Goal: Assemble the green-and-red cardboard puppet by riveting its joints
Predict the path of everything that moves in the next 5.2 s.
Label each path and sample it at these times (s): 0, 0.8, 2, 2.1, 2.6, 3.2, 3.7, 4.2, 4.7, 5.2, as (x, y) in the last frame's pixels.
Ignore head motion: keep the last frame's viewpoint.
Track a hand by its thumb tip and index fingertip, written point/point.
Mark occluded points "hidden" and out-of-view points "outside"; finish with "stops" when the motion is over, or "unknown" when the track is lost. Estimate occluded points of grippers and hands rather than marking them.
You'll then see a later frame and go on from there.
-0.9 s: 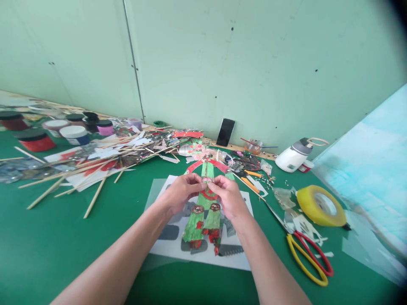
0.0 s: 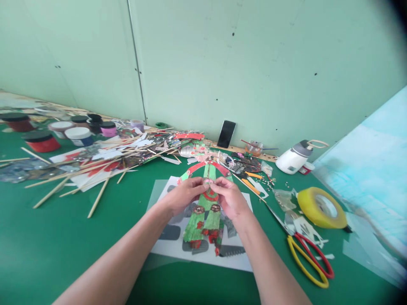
left hand: (212, 186)/(210, 192) (212, 188)/(204, 192) (211, 185)/(204, 189) (210, 186)/(202, 190) (210, 185)/(204, 185) (211, 185)/(204, 186) (211, 185)/(204, 186) (211, 186)/(204, 187) stops

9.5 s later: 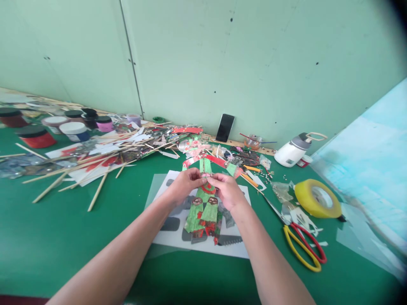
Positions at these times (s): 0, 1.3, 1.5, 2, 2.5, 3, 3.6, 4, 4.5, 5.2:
green-and-red cardboard puppet: (207, 187) (199, 187) (200, 188) (192, 188) (194, 209) stops
smartphone: (225, 127) (225, 127) (225, 127) (225, 127) (223, 123) (224, 122) (213, 144) (200, 158) (208, 167) (210, 168)
left hand: (210, 180)/(203, 181) (201, 170)/(199, 174) (200, 170)/(199, 174) (189, 173)/(190, 167) (196, 171)/(199, 172) (196, 171)/(200, 172) (183, 153)/(196, 153) (189, 159)/(204, 163) (197, 164)/(214, 169) (200, 166)/(216, 171)
right hand: (207, 178)/(210, 181) (204, 186)/(205, 177) (203, 186)/(204, 172) (228, 147)/(224, 152) (220, 127)/(225, 128) (219, 125)/(224, 125) (200, 148)/(211, 144) (193, 166)/(208, 154) (203, 182)/(207, 167) (210, 170)/(210, 166)

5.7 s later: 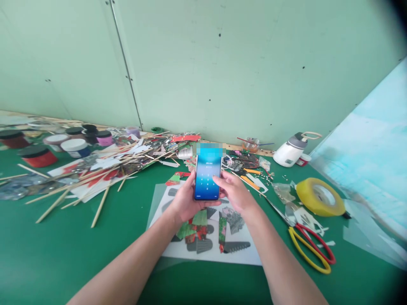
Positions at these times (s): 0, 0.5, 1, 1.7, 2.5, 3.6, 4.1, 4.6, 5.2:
right hand: (213, 177)/(209, 176) (211, 179)/(209, 175) (211, 177)/(210, 176) (211, 178)/(209, 175) (216, 173)/(209, 177) (212, 179)/(209, 181) (220, 171)/(215, 186) (220, 171)/(214, 185) (219, 173)/(224, 155)

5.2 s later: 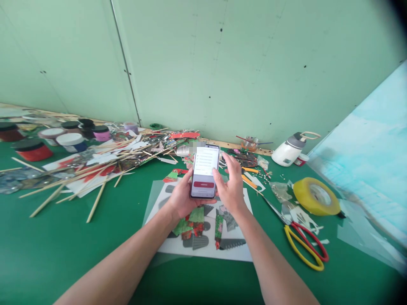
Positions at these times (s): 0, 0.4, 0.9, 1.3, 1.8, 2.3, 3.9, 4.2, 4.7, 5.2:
smartphone: (205, 172) (205, 172) (207, 173) (205, 172) (198, 167) (199, 167) (200, 168) stops
left hand: (196, 171)/(212, 173) (196, 172)/(211, 173) (198, 172)/(213, 174) (195, 171)/(211, 173) (188, 167)/(205, 168) (189, 167)/(204, 169) (191, 168)/(207, 169) (191, 169)/(207, 170) (191, 169)/(208, 171) (192, 169)/(211, 172)
right hand: (217, 171)/(222, 153) (211, 174)/(215, 156) (209, 176)/(211, 158) (215, 172)/(220, 158) (211, 177)/(208, 167) (209, 178)/(206, 168) (203, 181)/(204, 177) (204, 179)/(205, 178) (214, 169)/(209, 182) (214, 172)/(210, 177)

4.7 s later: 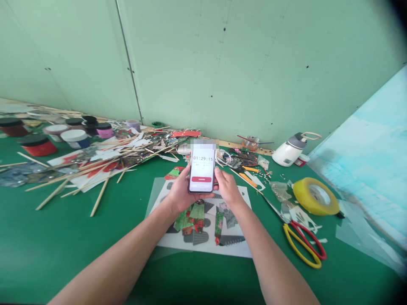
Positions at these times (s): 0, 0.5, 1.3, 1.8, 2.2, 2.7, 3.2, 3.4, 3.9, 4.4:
smartphone: (202, 167) (203, 168) (203, 167) (204, 168) (205, 171) (206, 171) (218, 144) (218, 133) (221, 131) (222, 134)
left hand: (193, 167)/(209, 169) (194, 167)/(212, 170) (194, 167)/(211, 170) (194, 167)/(212, 171) (196, 168)/(215, 173) (197, 168)/(215, 173) (194, 167)/(204, 175) (195, 168)/(206, 177) (199, 172)/(209, 181) (199, 172)/(209, 182)
right hand: (215, 167)/(210, 180) (215, 169)/(211, 175) (215, 170)/(210, 173) (214, 170)/(210, 172) (214, 171)/(211, 174) (215, 171)/(212, 173) (225, 141)/(221, 145) (222, 133)/(222, 135) (224, 131)/(226, 131) (224, 134)/(225, 133)

